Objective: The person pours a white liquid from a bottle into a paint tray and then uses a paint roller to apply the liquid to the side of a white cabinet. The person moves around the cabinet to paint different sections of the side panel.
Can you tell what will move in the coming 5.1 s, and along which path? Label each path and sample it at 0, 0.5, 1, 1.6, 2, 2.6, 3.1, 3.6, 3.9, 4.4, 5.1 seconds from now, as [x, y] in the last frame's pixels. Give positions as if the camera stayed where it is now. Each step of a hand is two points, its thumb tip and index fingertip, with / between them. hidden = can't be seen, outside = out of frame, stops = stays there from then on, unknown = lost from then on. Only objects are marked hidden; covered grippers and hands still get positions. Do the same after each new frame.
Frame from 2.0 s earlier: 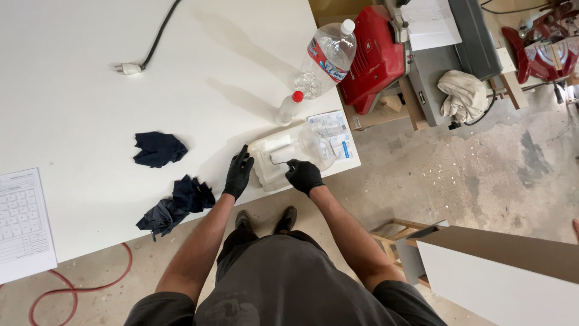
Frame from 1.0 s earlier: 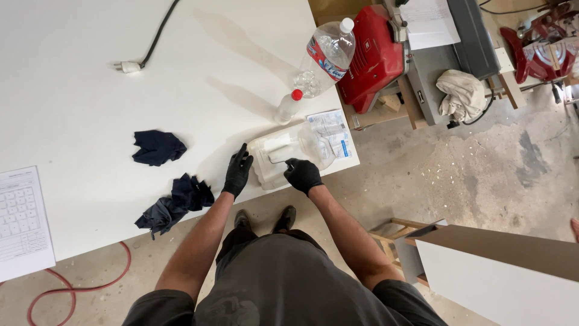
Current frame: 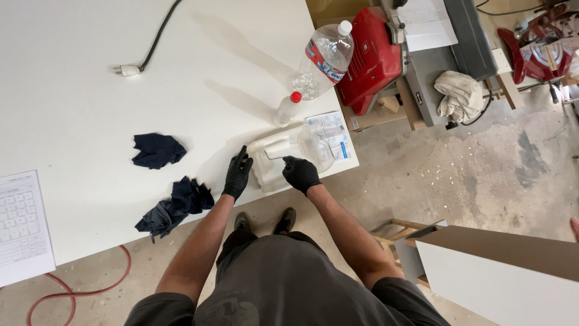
small white paint roller: [278, 149] [280, 157] [281, 159] [276, 149] [276, 147] [277, 152] [279, 150] [281, 152] [289, 153] [366, 202] outside
left hand: [250, 159]/[243, 147] [250, 159]/[244, 147] [250, 159]/[244, 146] [250, 158]/[243, 147] [249, 158]/[243, 147] [249, 159]/[243, 147] [249, 159]/[243, 147] [249, 158]/[243, 146] [248, 164]/[243, 150] [292, 220]/[297, 213] outside
right hand: [286, 166]/[284, 158] [287, 170]/[286, 163] [288, 174]/[285, 167] [283, 167]/[281, 160] [284, 167]/[282, 159] [285, 168]/[282, 161] [284, 168]/[283, 159] [291, 169]/[288, 161] [303, 177]/[300, 171] [373, 238]/[360, 229] outside

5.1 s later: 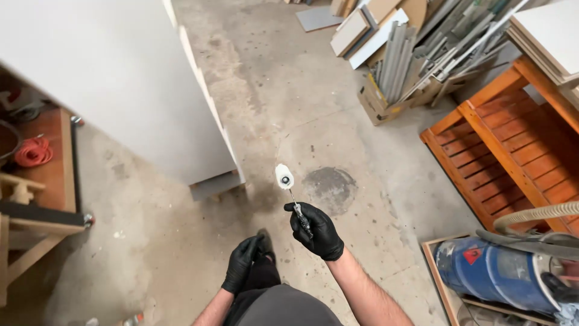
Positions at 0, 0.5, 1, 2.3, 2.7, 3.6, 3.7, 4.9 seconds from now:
small white paint roller: [285, 178] [339, 58] outside outside outside outside [159, 9] [213, 108]
left hand: [255, 241]/[263, 236] [306, 111]/[312, 114] [297, 27]/[299, 29] [178, 15]/[178, 18] outside outside outside [200, 41]/[197, 43]
right hand: [301, 207]/[283, 208] [352, 79]/[340, 83] outside outside outside outside outside/[159, 3] [210, 98]/[213, 103]

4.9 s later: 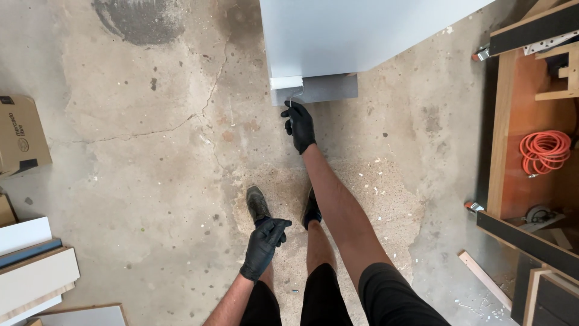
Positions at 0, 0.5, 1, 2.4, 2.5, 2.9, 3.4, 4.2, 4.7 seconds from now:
small white paint roller: [287, 84] [292, 69] [290, 77] [284, 69] [285, 64] [290, 29] outside hidden hidden
left hand: [283, 224]/[291, 223] [280, 212]/[287, 212] [278, 211]/[285, 212] [279, 220]/[290, 220] [278, 225]/[290, 224] [263, 252]/[278, 250] [255, 291]/[272, 288] outside outside
right hand: [290, 108]/[286, 102] [294, 104]/[290, 93] [290, 106]/[288, 98] [286, 103]/[282, 93] [287, 102]/[283, 90] [287, 94]/[282, 73] [305, 59]/[291, 6] unknown

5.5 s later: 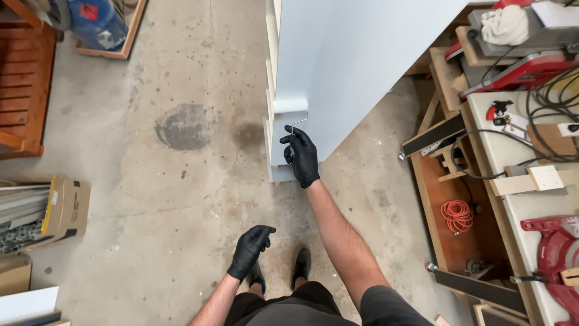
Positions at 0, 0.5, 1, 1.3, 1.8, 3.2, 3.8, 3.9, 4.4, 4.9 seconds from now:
small white paint roller: [290, 107] [283, 148] [279, 165] [279, 168] [287, 169] [303, 104] outside outside [304, 69] outside
left hand: [268, 230]/[276, 232] [263, 233]/[270, 233] [267, 236]/[273, 236] [268, 240]/[273, 240] [276, 241]/[281, 241] [274, 234]/[282, 236] [274, 227]/[283, 230] stops
right hand: [291, 137]/[287, 127] [284, 166]/[281, 161] [279, 177]/[277, 174] [280, 180]/[278, 179] [289, 181]/[287, 179] [303, 133]/[299, 122] [325, 50]/[321, 28] [329, 31]/[324, 8] [301, 106]/[297, 92] [311, 54]/[306, 34]

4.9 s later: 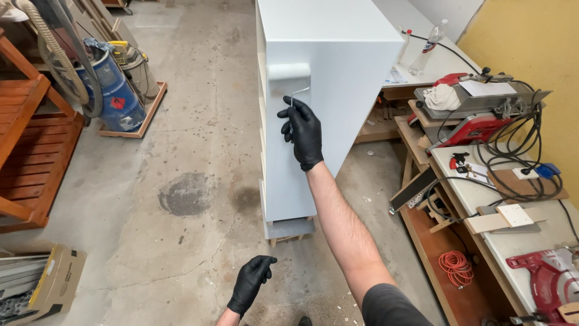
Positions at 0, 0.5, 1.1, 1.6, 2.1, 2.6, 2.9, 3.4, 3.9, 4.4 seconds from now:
small white paint roller: [289, 72] [297, 47] [312, 74] [308, 105] [295, 174] [290, 207] [289, 215] [288, 221] [289, 214] [296, 184]
left hand: [269, 259]/[277, 263] [268, 259]/[277, 263] [269, 259]/[277, 263] [275, 260]/[283, 264] [276, 269]/[283, 273] [276, 278]/[282, 279] [276, 281]/[282, 282] [278, 288]/[283, 289] [279, 282]/[285, 284] [281, 271]/[288, 274]
right hand: [290, 110]/[285, 98] [297, 91]/[291, 78] [311, 112]/[307, 100] [308, 135]/[303, 126] [296, 192]/[293, 188] [292, 219]/[289, 217] [290, 227]/[287, 225] [290, 232]/[287, 231] [292, 226]/[289, 224] [299, 200]/[295, 197]

